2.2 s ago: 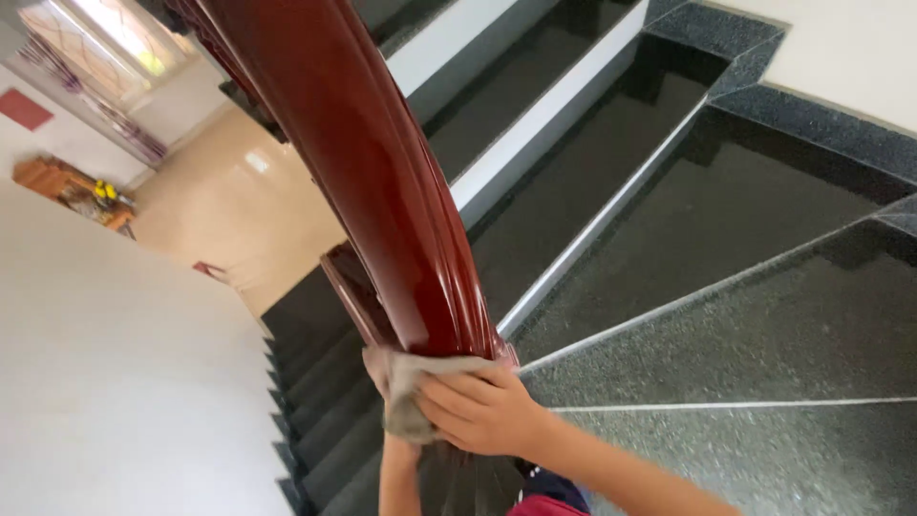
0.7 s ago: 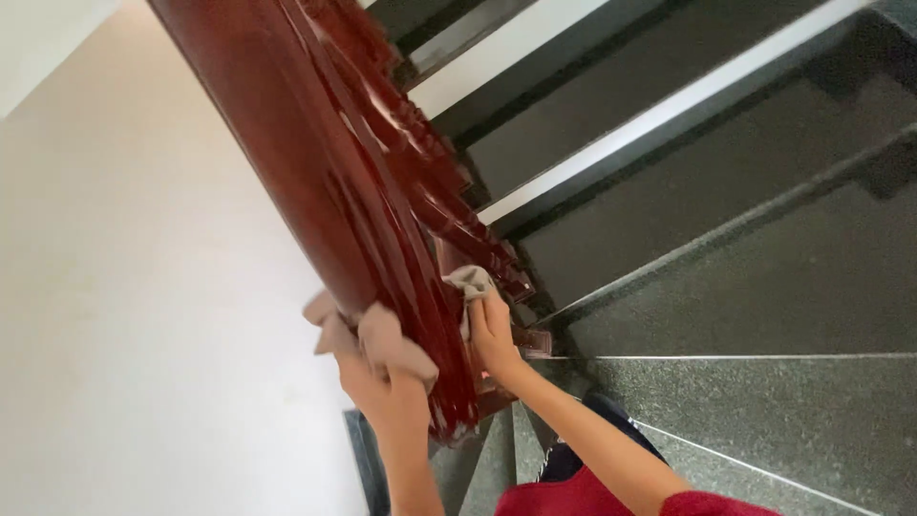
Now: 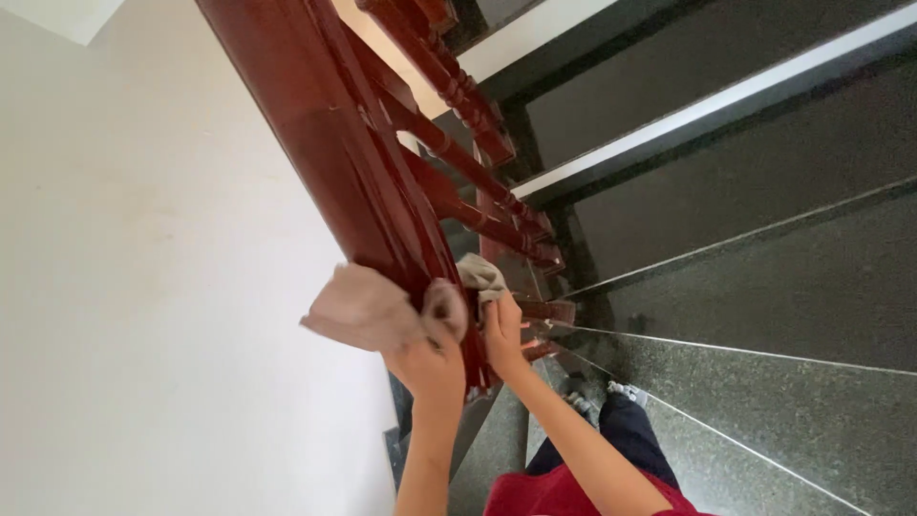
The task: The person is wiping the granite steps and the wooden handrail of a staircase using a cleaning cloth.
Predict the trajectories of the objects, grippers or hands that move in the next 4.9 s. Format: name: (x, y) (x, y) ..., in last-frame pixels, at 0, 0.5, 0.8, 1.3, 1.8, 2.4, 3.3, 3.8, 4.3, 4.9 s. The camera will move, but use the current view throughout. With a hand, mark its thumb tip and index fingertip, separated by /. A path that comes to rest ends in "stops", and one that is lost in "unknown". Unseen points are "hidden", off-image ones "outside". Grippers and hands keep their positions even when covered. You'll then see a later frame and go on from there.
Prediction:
pink cleaning cloth: (378, 311) (484, 266) (471, 291) (495, 281) (496, 320) (339, 267) (325, 184) outside outside outside
grey cleaning cloth: (481, 280) (508, 297) (526, 301) (515, 299) (491, 288) (428, 258) (381, 200) outside outside outside
left hand: (436, 328)/(427, 307) (468, 310)/(465, 275) (494, 334)/(492, 304) (509, 349)/(510, 309) (478, 389)/(464, 352) (378, 305)/(361, 278) (348, 228)/(351, 219) (193, 14)/outside (230, 33)/(224, 18) outside
right hand: (492, 298)/(482, 290) (504, 307)/(496, 301) (529, 311)/(523, 314) (503, 366)/(502, 345) (480, 382)/(482, 356) (425, 298)/(419, 263) (390, 243)/(368, 197) outside (260, 16)/outside outside

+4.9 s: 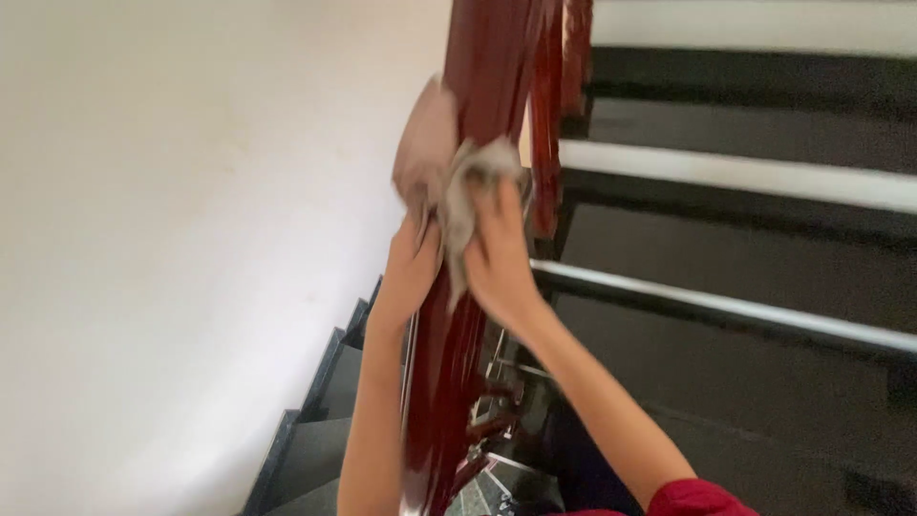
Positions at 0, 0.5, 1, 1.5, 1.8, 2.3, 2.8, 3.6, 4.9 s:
pink cleaning cloth: (426, 151) (399, 228) (405, 182) (405, 178) (405, 175) outside outside outside outside
grey cleaning cloth: (471, 198) (476, 280) (451, 172) outside (383, 97) outside outside outside outside
left hand: (432, 232)/(436, 205) (432, 282)/(417, 251) (431, 236)/(436, 233) (432, 28)/(454, 45) (432, 131)/(450, 139) outside/(450, 3) outside outside outside
right hand: (465, 242)/(461, 193) (462, 320)/(473, 272) (462, 211)/(445, 166) outside (385, 141)/(382, 99) outside outside outside outside

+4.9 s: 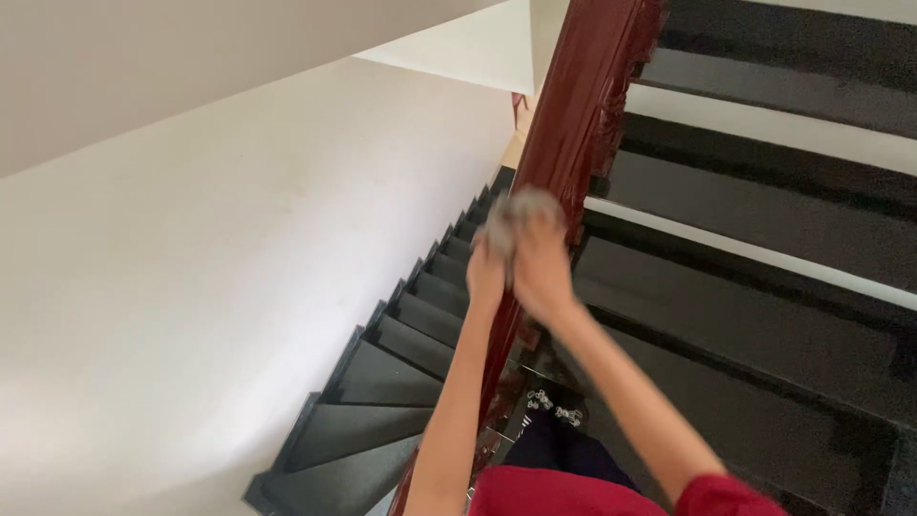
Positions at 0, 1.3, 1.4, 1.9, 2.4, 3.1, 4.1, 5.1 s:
pink cleaning cloth: (483, 241) (466, 278) (481, 223) (462, 272) (493, 181) (516, 130) (500, 202) hidden
grey cleaning cloth: (519, 218) (497, 280) (528, 217) (516, 326) (546, 235) (576, 135) (541, 158) (558, 6)
left hand: (494, 245)/(490, 233) (475, 277)/(489, 261) (487, 228)/(500, 209) (489, 296)/(486, 273) (503, 220)/(499, 194) (520, 171)/(517, 144) (502, 247)/(502, 232) (536, 99)/(530, 106)
right hand: (521, 261)/(513, 232) (499, 302)/(499, 273) (524, 239)/(532, 207) (510, 335)/(518, 314) (544, 250)/(536, 234) (567, 151)/(576, 122) (560, 172)/(543, 153) (579, 13)/outside

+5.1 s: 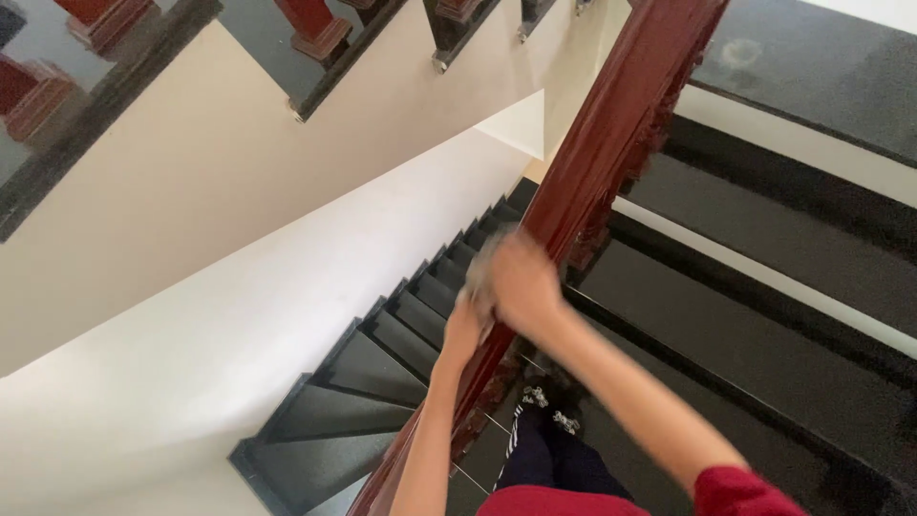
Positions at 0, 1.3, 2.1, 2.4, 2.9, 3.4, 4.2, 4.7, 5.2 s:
pink cleaning cloth: hidden (461, 313) (468, 280) (520, 184) (478, 268) (574, 84) outside (590, 61) (577, 51)
grey cleaning cloth: (489, 268) (511, 331) (507, 298) (561, 118) (509, 235) (654, 39) outside outside outside
left hand: (477, 301)/(478, 292) (478, 323)/(478, 307) (485, 306)/(487, 291) (523, 184)/(541, 196) (498, 282)/(498, 280) (580, 108)/(590, 123) outside (601, 47)/(607, 68) (600, 83)/(602, 77)
right hand: (502, 279)/(504, 260) (501, 334)/(490, 328) (504, 318)/(503, 292) (546, 156)/(552, 127) (517, 257)/(511, 229) (634, 79)/(663, 26) outside (698, 12)/outside outside

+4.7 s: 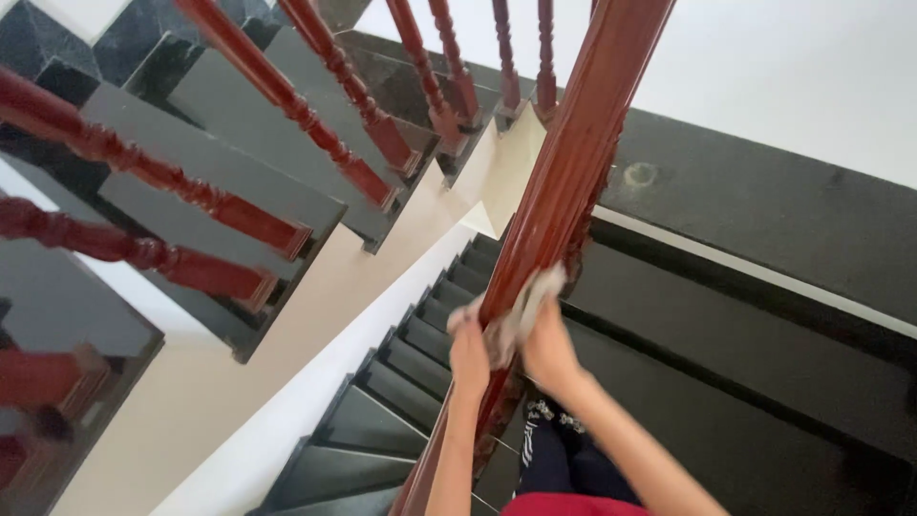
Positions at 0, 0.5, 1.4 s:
grey cleaning cloth: (526, 312) (501, 302) (504, 285)
left hand: (471, 317)/(484, 314) (473, 345)/(479, 329) (483, 307)/(486, 293)
right hand: (525, 323)/(530, 288) (503, 329)/(492, 296) (492, 311)/(502, 273)

